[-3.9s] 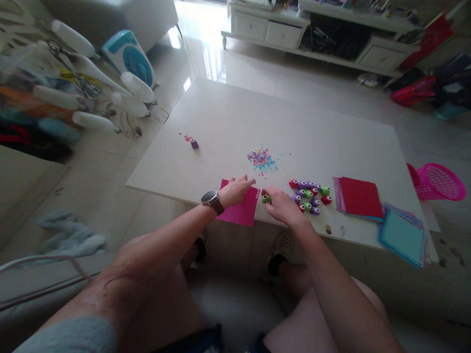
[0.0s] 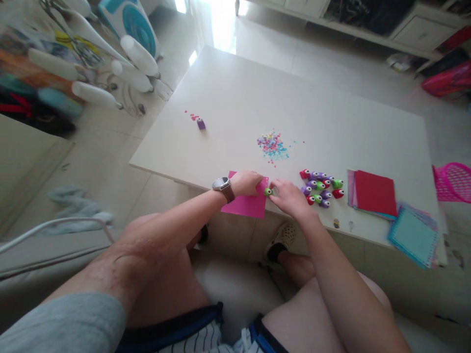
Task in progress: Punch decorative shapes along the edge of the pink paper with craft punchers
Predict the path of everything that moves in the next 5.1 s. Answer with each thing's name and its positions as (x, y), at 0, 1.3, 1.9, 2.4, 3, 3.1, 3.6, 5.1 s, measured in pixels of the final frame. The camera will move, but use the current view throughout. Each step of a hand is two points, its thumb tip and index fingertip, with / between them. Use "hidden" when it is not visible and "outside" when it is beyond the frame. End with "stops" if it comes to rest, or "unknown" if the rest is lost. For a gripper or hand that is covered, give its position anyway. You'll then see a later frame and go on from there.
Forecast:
green craft puncher: (269, 191) (269, 191) (269, 191) (270, 191) (268, 190) (268, 190) (269, 189) (280, 187)
left hand: (256, 192)/(257, 188) (256, 192)/(257, 188) (256, 193)/(257, 187) (256, 192)/(257, 188) (258, 192)/(258, 187) (258, 192)/(257, 188) (271, 190)/(258, 187) (258, 194)/(256, 187)
right hand: (272, 194)/(269, 192) (272, 194)/(269, 191) (272, 194)/(268, 191) (268, 192)/(266, 191) (268, 190)/(266, 191) (268, 190)/(266, 191) (267, 192)/(272, 189) (285, 189)/(278, 186)

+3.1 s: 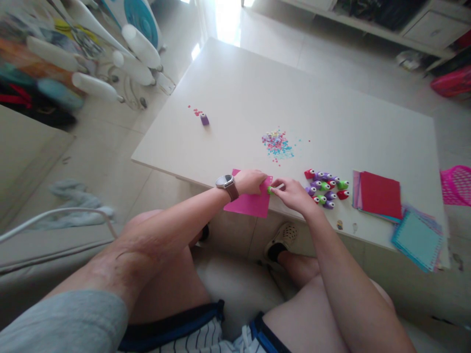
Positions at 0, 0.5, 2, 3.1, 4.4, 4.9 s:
green craft puncher: (272, 189) (272, 189) (284, 186) hidden hidden (316, 190)
left hand: (261, 191)/(260, 187) (274, 189)/(261, 186) (260, 193)/(259, 186) (259, 193)/(258, 186) stops
right hand: (271, 189)/(269, 190) (270, 191)/(275, 188) (289, 189)/(281, 185) (282, 184)/(278, 181) (281, 163)/(281, 162) (281, 174)/(281, 174)

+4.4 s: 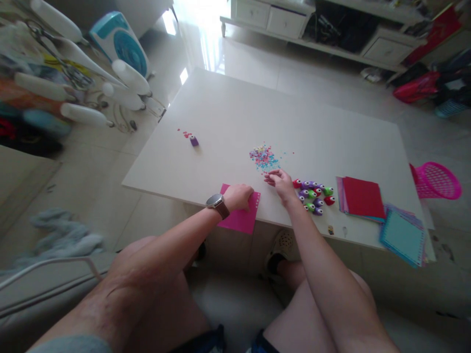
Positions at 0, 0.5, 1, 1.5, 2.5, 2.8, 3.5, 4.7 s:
purple craft puncher: (194, 141) (194, 141) (194, 141) (198, 146) (269, 188) (273, 190) (271, 193) (266, 198)
left hand: (248, 210)/(247, 203) (249, 208)/(249, 202) (234, 167)/(231, 158) (200, 155)/(197, 139) (270, 192)/(268, 180) (260, 174)/(252, 191) (246, 198)/(251, 189) (246, 186)/(254, 183)
right hand: (269, 176)/(269, 174) (271, 186)/(270, 186) (278, 195)/(280, 200) (270, 194)/(271, 199) (267, 194)/(259, 186) (270, 195)/(263, 189) (272, 198)/(263, 194) (267, 201)/(262, 199)

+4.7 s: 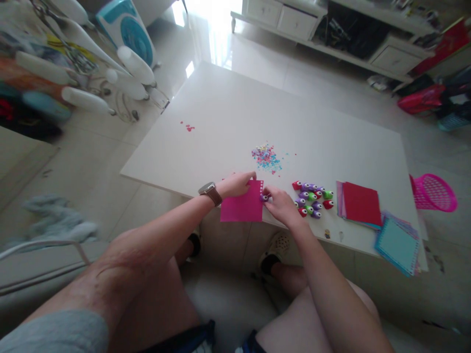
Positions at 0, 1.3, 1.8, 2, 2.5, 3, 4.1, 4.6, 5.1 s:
purple craft puncher: (266, 197) (261, 199) (263, 200) (263, 199) (268, 198) (274, 195) hidden (288, 199) (288, 199)
left hand: (246, 184)/(254, 182) (254, 204)/(250, 198) (263, 198)/(251, 197) (262, 198)/(252, 197) (255, 199)/(250, 196) (249, 200)/(249, 198) stops
right hand: (266, 201)/(261, 198) (260, 199)/(261, 200) (260, 200)/(265, 201) (259, 200)/(265, 201) (267, 198)/(269, 197) (276, 197)/(271, 196) (273, 194)/(267, 190) (265, 207)/(261, 194) (262, 209)/(263, 195)

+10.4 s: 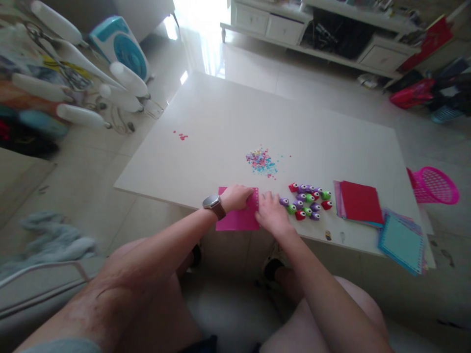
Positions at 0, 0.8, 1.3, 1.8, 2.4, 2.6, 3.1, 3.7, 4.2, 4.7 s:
pink paper sheet: (238, 208) (238, 207) (238, 208) (239, 206) (241, 199) stops
left hand: (247, 206)/(247, 201) (246, 205)/(247, 201) (245, 203)/(247, 203) (246, 204)/(250, 200) (248, 201)/(257, 188) stops
right hand: (260, 209)/(260, 199) (259, 209)/(260, 199) (260, 209)/(260, 198) (259, 209)/(260, 202) (261, 204)/(264, 200) (260, 205)/(263, 201) (282, 201)/(276, 192) (296, 205)/(288, 195) (290, 198)/(283, 193) (298, 210)/(290, 204)

